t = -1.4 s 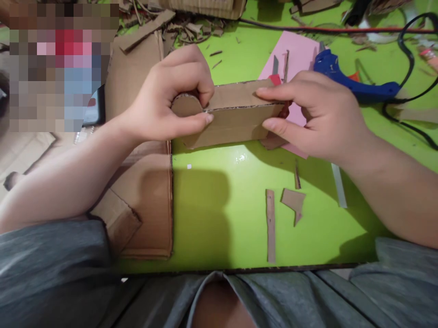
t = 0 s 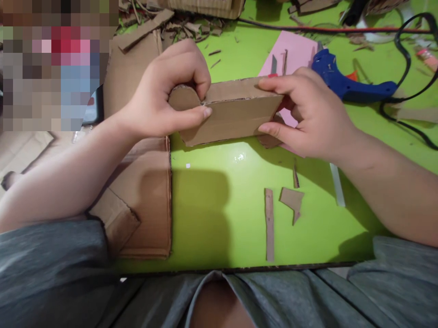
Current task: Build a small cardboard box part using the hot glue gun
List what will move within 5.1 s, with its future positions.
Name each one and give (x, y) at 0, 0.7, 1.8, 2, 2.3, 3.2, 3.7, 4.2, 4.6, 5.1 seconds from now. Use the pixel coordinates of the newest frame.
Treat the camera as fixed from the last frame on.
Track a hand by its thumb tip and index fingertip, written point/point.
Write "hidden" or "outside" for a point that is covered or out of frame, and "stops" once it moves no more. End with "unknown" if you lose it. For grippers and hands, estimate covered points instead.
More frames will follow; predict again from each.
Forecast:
brown cardboard box part: (228, 110) (228, 110) (228, 116) (228, 116) (228, 117) (226, 110) (227, 113) (229, 118) (236, 117) (236, 111)
left hand: (210, 115)/(195, 100) (210, 114)/(195, 102) (209, 122)/(200, 120) (207, 127)/(201, 124) (209, 127)/(201, 125) (213, 133)/(218, 86) (218, 128)/(221, 87) (226, 134)/(233, 89) (237, 132)/(237, 99) (237, 130)/(241, 94)
right hand: (255, 131)/(249, 84) (260, 121)/(259, 80) (273, 131)/(277, 84) (272, 138)/(278, 91) (269, 143)/(272, 84) (250, 143)/(269, 95) (251, 138)/(266, 106) (242, 143)/(260, 112) (245, 142)/(255, 110) (250, 140)/(261, 101)

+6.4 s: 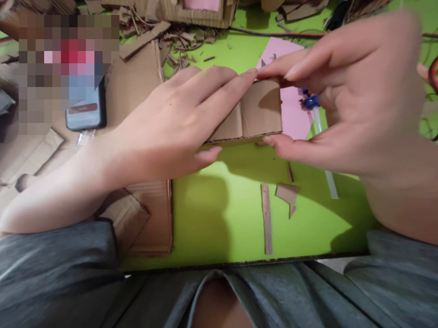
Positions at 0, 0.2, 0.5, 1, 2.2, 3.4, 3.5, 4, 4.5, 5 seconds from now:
brown cardboard box part: (236, 115) (237, 114) (239, 117) (241, 123) (240, 133) (229, 121) (229, 122) (230, 120) (227, 121) (221, 129)
left hand: (221, 136)/(258, 77) (215, 128)/(255, 78) (212, 133)/(261, 79) (202, 137)/(257, 86) (229, 151)/(213, 125) (232, 144)/(246, 89) (231, 144)/(247, 92) (224, 135)/(244, 95) (211, 131)/(230, 95) (214, 127)/(220, 97)
right hand: (253, 137)/(275, 93) (257, 136)/(275, 94) (259, 139)/(270, 93) (256, 147)/(277, 92) (279, 117)/(285, 81) (240, 146)/(269, 110) (241, 146)/(269, 112) (248, 145)/(269, 108) unknown

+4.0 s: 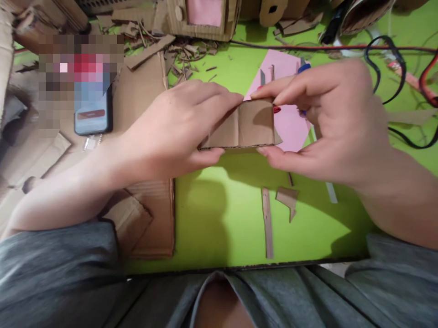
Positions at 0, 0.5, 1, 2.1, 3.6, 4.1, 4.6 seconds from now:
brown cardboard box part: (231, 127) (229, 127) (223, 134) (222, 136) (236, 122) (239, 117) (234, 79)
left hand: (226, 141)/(245, 104) (214, 137)/(231, 103) (216, 133)/(221, 104) (217, 136)/(214, 103) (236, 148)/(247, 105) (253, 148)/(237, 99) (244, 157)/(240, 74)

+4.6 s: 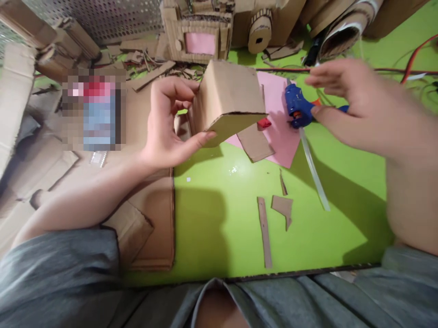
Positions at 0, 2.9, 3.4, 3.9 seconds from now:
brown cardboard box part: (226, 105) (224, 132) (218, 116) (209, 117)
blue hot glue gun: (305, 108) (348, 146) hidden hidden
left hand: (237, 170)/(231, 99) (220, 154)/(210, 104) (225, 152)/(205, 102) (213, 150)/(210, 100)
right hand: (301, 117)/(301, 78) (280, 165)/(292, 168) unknown

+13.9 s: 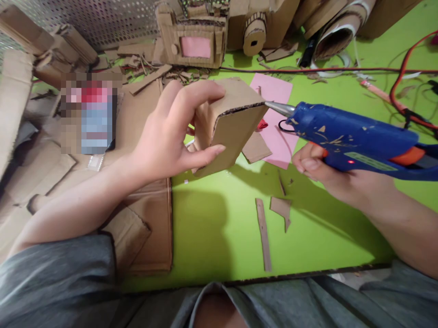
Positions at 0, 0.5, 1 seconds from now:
left hand: (223, 154)/(225, 95) (225, 156)/(229, 100) (225, 159)/(229, 104)

